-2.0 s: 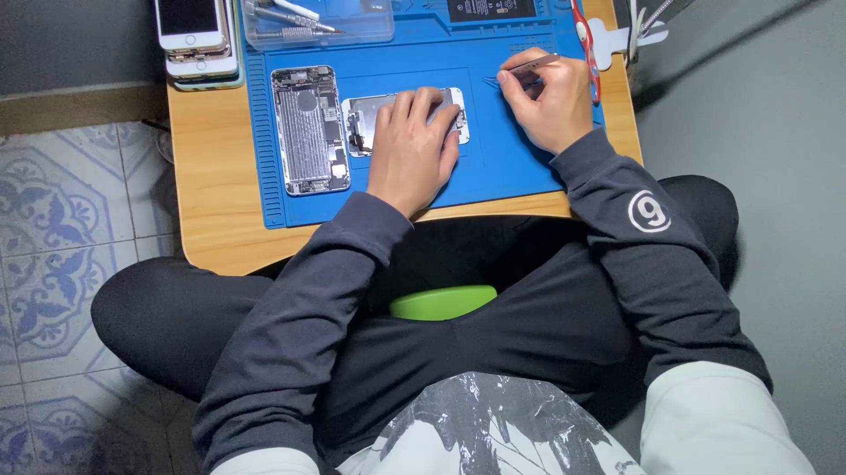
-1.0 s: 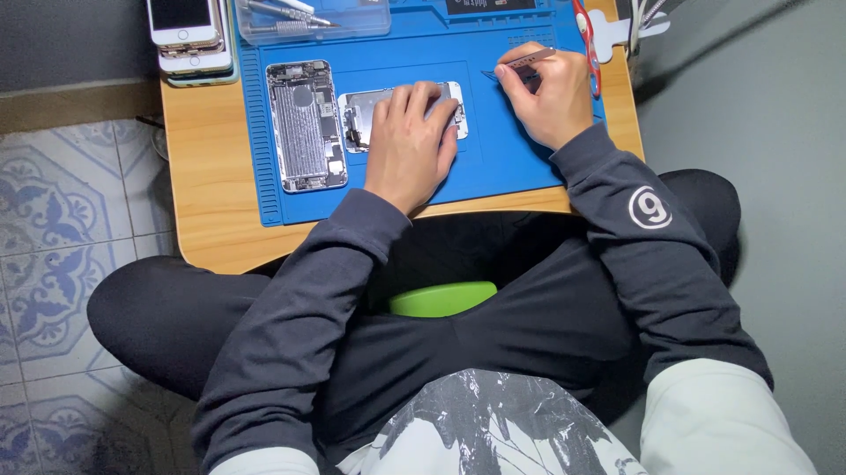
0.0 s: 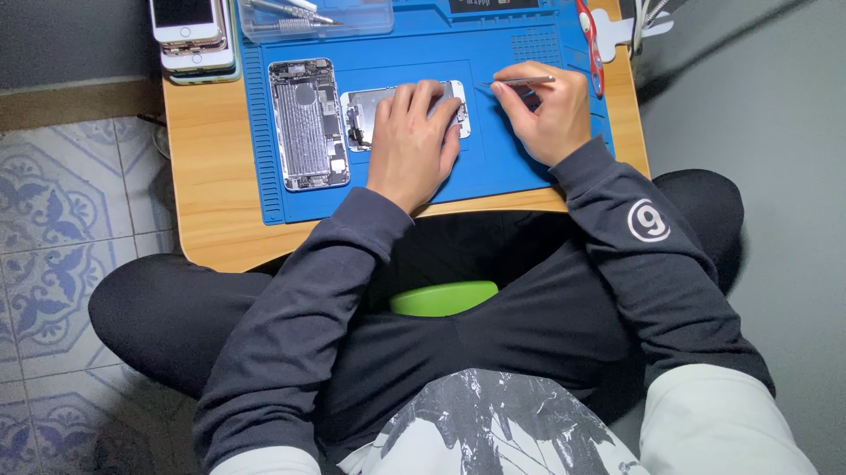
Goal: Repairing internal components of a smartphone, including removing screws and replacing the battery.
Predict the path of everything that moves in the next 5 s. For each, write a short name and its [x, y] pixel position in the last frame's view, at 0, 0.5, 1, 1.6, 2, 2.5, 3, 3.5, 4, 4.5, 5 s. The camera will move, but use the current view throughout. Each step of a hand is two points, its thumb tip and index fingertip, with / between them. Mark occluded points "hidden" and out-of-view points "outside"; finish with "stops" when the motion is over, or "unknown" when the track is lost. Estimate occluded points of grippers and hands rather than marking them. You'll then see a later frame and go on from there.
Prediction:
metal tweezers: [517, 82] [502, 102] [501, 103] [512, 88] [512, 88] [512, 87] [511, 88] [501, 110] [501, 110] [501, 107] [526, 91]
right hand: [494, 82]/[494, 79] [477, 102]/[479, 100] [478, 104]/[479, 101] [487, 87]/[489, 84] [489, 87]/[489, 86] [488, 88]/[488, 86] [489, 87]/[489, 86] [476, 107]/[478, 105] [476, 107]/[480, 103] [477, 105]/[480, 103] [502, 85]/[499, 79]

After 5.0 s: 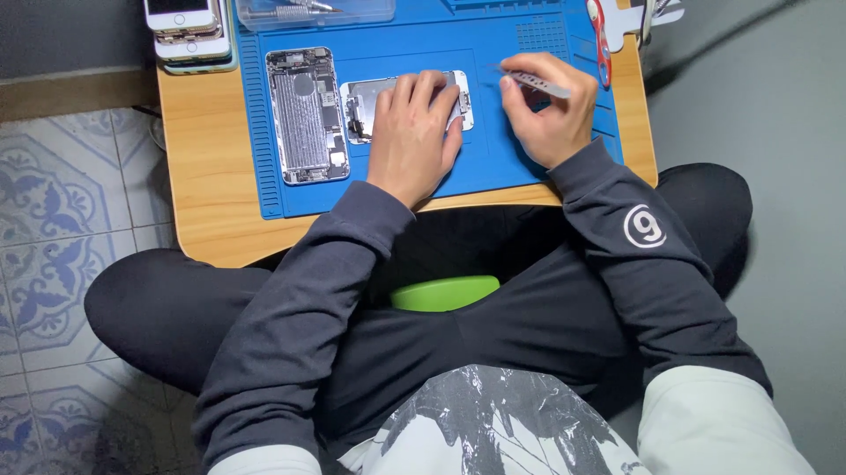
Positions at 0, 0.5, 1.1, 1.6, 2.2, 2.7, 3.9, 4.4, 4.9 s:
metal tweezers: [531, 80] [577, 26] [562, 26] [556, 23] [555, 34] [555, 44] stops
blue screwdriver: hidden hidden hidden hidden hidden outside [505, 30] [488, 50] [485, 56]
left hand: [458, 117]/[456, 93] [457, 118]/[456, 96] [459, 117]/[457, 94] [457, 118]/[456, 94] [459, 118]/[456, 94] [452, 123]/[441, 111] [457, 119]/[456, 89] stops
right hand: [506, 74]/[503, 68] [569, 17]/[566, 7] [563, 31]/[567, 9] [556, 55]/[559, 22] [517, 15]/outside outside [492, 49]/[508, 6] [471, 73]/[500, 27] [467, 76]/[498, 36]

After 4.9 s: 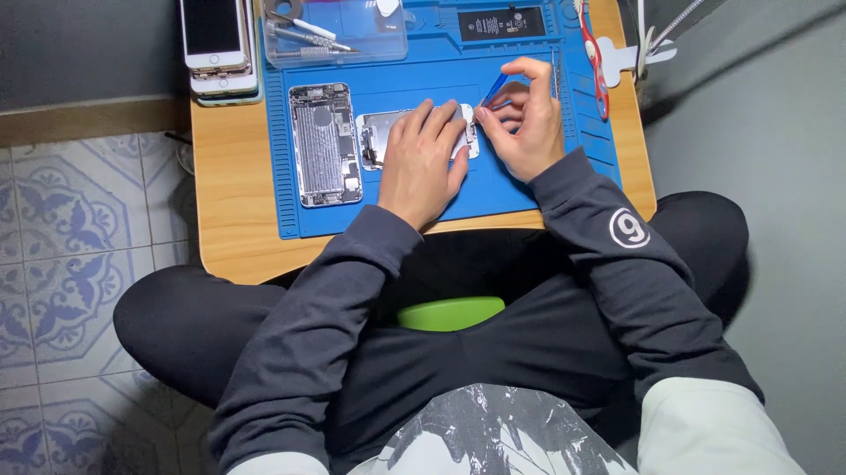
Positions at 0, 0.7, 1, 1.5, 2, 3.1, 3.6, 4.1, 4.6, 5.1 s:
left hand: [465, 147]/[464, 119] [464, 146]/[464, 125] [462, 140]/[465, 130] [462, 139]/[458, 142] [463, 139]/[458, 143] [465, 141]/[465, 145] stops

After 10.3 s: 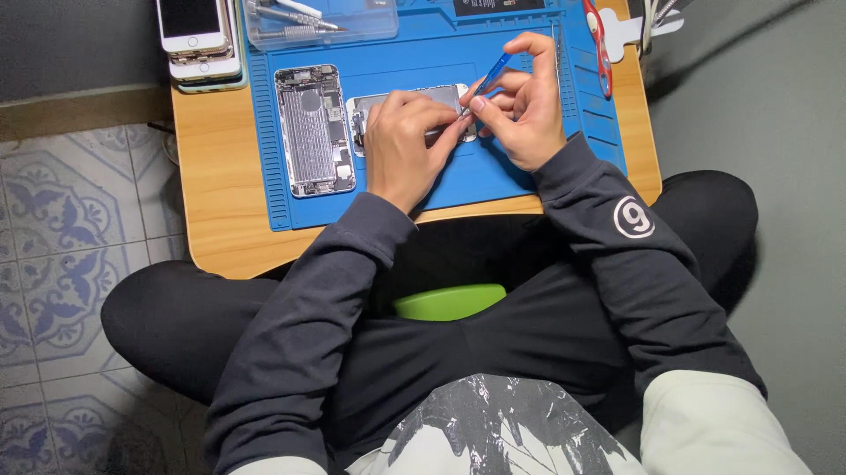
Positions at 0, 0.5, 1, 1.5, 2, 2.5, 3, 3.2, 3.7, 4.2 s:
blue screwdriver: [490, 78] [490, 78] [493, 76] [490, 72] [487, 75] [478, 73] [474, 68] [478, 60] [474, 71] [478, 75]
right hand: [473, 98]/[503, 60] [472, 99]/[503, 58] [474, 96]/[507, 57] [475, 92]/[500, 59] [473, 93]/[498, 62] [484, 76]/[482, 55] [476, 66]/[475, 59] [482, 64]/[477, 60] [473, 66]/[477, 67] [471, 71]/[477, 62]

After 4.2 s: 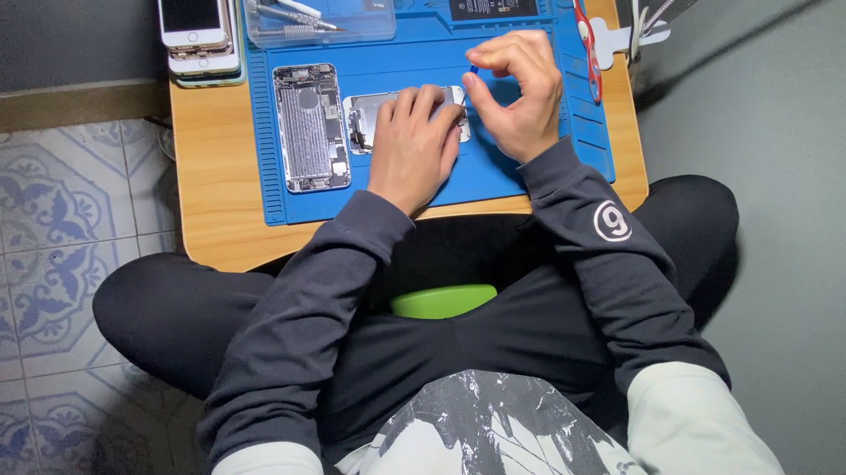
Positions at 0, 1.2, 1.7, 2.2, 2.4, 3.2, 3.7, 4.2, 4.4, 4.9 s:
blue screwdriver: [472, 74] [515, 41] outside outside stops
black phone battery: [493, 8] [493, 8] [493, 8] [493, 8] [493, 8] [483, 0] outside outside outside outside
white phone screen assembly: [406, 120] [406, 120] [406, 120] [406, 120] [406, 120] [412, 118] [416, 115] [439, 75] [442, 67] [437, 67]
left hand: [456, 128]/[456, 115] [454, 127]/[459, 111] [451, 133]/[444, 125] [453, 134]/[445, 124] [457, 127]/[456, 112] [467, 140]/[458, 105] [427, 140]/[428, 102] [450, 93]/[452, 81] [452, 91]/[452, 77] [335, 122]/[287, 98]
right hand: [465, 70]/[471, 62] [500, 37]/[511, 32] outside outside outside outside outside outside outside outside

